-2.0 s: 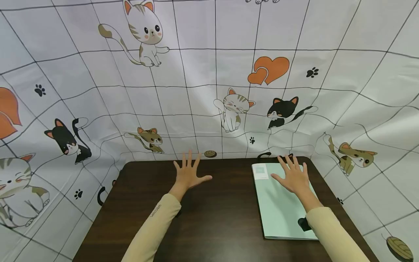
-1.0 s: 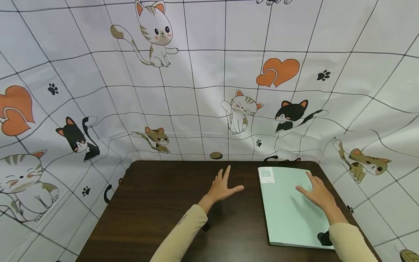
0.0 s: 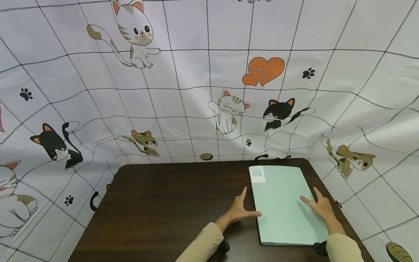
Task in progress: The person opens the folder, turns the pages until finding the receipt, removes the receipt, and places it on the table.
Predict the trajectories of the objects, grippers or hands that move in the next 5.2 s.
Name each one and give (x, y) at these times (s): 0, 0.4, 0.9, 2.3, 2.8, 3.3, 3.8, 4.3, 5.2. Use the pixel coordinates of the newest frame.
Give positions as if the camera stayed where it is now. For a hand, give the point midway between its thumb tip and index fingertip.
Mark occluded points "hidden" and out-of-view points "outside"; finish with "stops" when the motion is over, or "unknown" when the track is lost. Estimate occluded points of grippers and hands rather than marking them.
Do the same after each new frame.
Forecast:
mint green folder: (284, 204) (283, 204) (280, 203) (258, 198) (242, 198) (227, 198) (221, 202) stops
left hand: (251, 199) (258, 204) (254, 204) (231, 200) (215, 199) (202, 200) (196, 201) stops
right hand: (305, 190) (305, 193) (302, 193) (278, 192) (261, 190) (247, 190) (243, 196) (243, 197) (243, 191)

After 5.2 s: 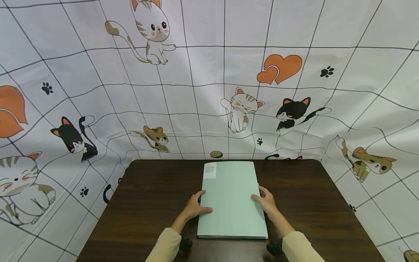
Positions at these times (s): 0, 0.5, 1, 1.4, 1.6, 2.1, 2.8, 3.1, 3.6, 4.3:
left hand: (207, 199) (216, 203) (234, 218) (236, 222) (236, 221) (236, 219) (236, 217) (236, 215) (241, 210) (245, 203)
right hand: (253, 190) (254, 187) (255, 187) (256, 188) (256, 188) (260, 188) (256, 201) (255, 201) stops

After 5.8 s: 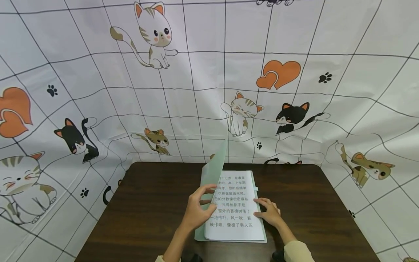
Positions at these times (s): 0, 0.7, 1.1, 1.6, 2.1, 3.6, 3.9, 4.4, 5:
mint green folder: (216, 199) (206, 200) (203, 200) (201, 200) stops
left hand: (213, 194) (180, 194) (165, 195) (146, 199) (140, 203) (200, 217) stops
right hand: (251, 206) (251, 205) (251, 206) (251, 206) (251, 205) (251, 206) (252, 206) (256, 191) (250, 176)

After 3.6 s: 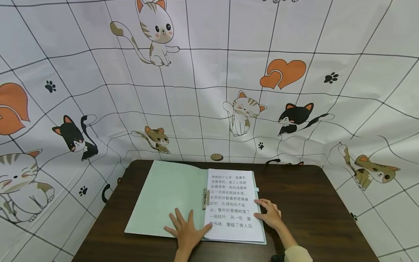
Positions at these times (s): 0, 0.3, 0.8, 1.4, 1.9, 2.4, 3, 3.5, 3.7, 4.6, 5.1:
right hand: (252, 207) (252, 207) (257, 191) (251, 177) (247, 175) (246, 175) (245, 175) (244, 178) (244, 178) (243, 179) (243, 184)

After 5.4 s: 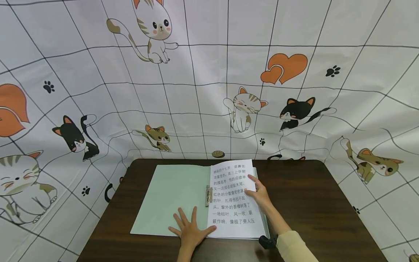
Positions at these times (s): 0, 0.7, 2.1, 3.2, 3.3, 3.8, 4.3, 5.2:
white page with printed Chinese text: (234, 198) (233, 197) (228, 195) (225, 194) (224, 194) (221, 193) (220, 193) (215, 193)
right hand: (244, 182) (243, 188) (235, 194) (229, 195) (228, 195) (224, 197) (221, 199) (220, 199)

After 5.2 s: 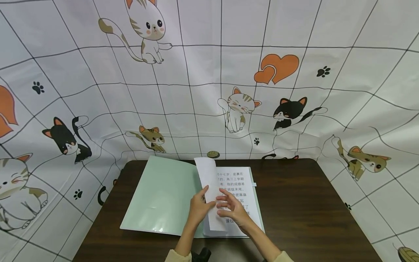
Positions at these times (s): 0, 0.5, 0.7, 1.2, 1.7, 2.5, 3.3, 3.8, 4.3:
white page with printed Chinese text: (211, 193) (206, 198) (205, 198) (199, 199) (195, 201) stops
left hand: (209, 193) (202, 200) (199, 201) (188, 205) (185, 208) stops
right hand: (216, 199) (226, 199) (232, 198) (243, 192) (253, 185) (248, 173) stops

